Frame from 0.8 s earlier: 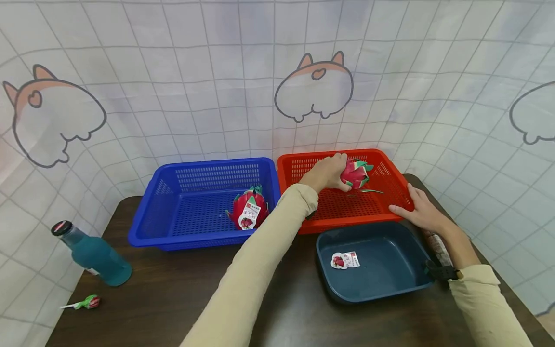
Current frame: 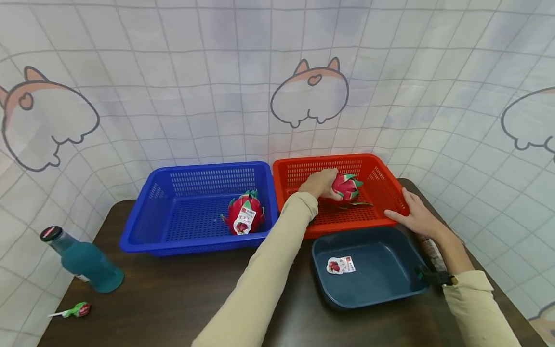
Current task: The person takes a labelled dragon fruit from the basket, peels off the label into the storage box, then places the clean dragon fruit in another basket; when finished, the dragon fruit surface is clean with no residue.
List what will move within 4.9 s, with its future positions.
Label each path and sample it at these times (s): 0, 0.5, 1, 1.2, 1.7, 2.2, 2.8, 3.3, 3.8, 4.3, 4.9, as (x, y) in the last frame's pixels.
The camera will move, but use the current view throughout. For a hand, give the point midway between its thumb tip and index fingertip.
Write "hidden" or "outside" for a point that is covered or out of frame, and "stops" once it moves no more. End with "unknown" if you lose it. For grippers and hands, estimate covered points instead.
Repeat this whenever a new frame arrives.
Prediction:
left hand: (336, 188) (333, 185) (330, 187) (330, 188) (333, 184) (341, 182) (347, 182) (335, 191) (298, 195) (263, 200) (229, 206)
right hand: (389, 198) (389, 199) (389, 199) (389, 199) (389, 199) (390, 199) (389, 198) (389, 198) (386, 198) (385, 185) (348, 196)

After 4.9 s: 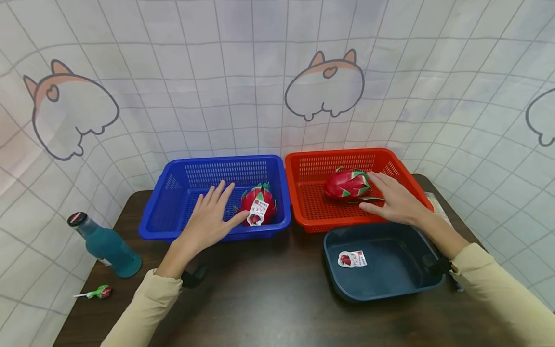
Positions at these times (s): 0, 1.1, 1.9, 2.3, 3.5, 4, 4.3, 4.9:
red dragon fruit: (258, 204) (258, 204) (258, 204) (258, 204) (246, 206) stops
white printed fruit label: (257, 212) (257, 212) (257, 212) (257, 212) (251, 211) (246, 211) stops
left hand: (242, 197) (177, 204) (167, 212) stops
right hand: (361, 191) (302, 204) (258, 199) (250, 201) (247, 204) (243, 204) (241, 204) (243, 209)

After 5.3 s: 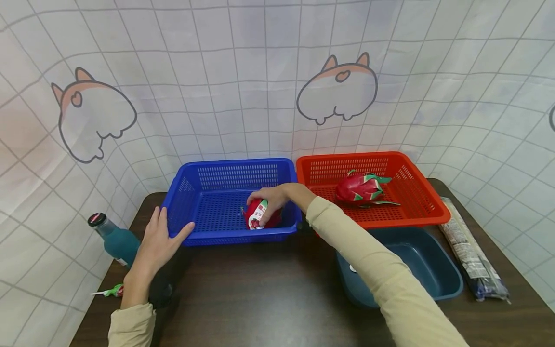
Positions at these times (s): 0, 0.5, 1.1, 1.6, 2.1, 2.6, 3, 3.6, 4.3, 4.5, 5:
red dragon fruit: (262, 211) (262, 212) (261, 211) (257, 213) (252, 211) (243, 193) (238, 189) (236, 218) (257, 267) (261, 281) (272, 291)
white printed fruit label: (258, 216) (258, 217) (254, 217) (248, 217) (243, 216) (236, 194) (232, 190) (233, 223) (255, 271) (257, 284) (263, 290)
right hand: (254, 213) (257, 214) (254, 214) (251, 210) (249, 207) (245, 188) (243, 184) (247, 210) (266, 253) (269, 267) (274, 278)

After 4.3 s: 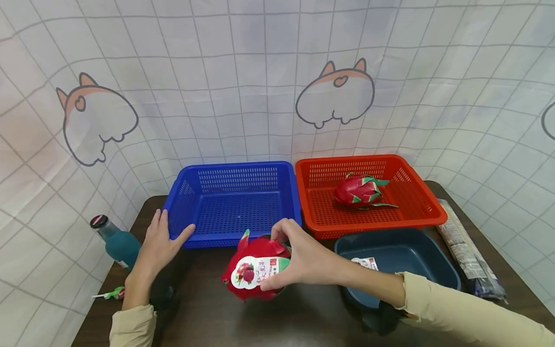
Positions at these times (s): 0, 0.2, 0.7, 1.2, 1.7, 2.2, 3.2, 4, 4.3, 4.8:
red dragon fruit: (258, 268) (261, 282) (273, 292) (276, 293) (275, 293) (275, 293) (275, 291) (276, 291) (275, 294) (274, 295)
white printed fruit label: (255, 272) (258, 285) (263, 291) (263, 290) (261, 288) (260, 289) stops
right hand: (266, 255) (269, 268) (274, 280) (273, 279) (272, 276) (274, 276) (283, 274) (280, 272) (268, 277) (262, 280)

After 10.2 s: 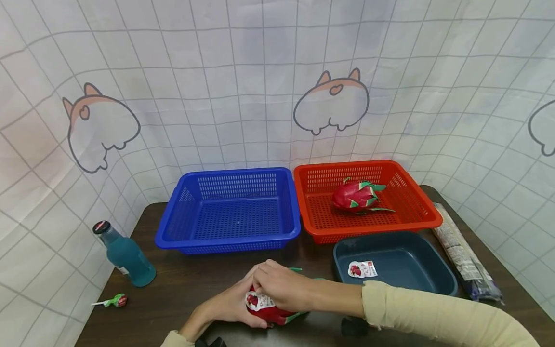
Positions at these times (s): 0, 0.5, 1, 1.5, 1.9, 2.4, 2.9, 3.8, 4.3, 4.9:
white printed fruit label: (259, 301) (259, 301) (257, 299) (259, 302) (257, 301) (255, 292) (311, 277) (395, 272) stops
right hand: (259, 287) (259, 286) (260, 282) (257, 287) (258, 286) (259, 276) (312, 263) (386, 261) (390, 268) (389, 272)

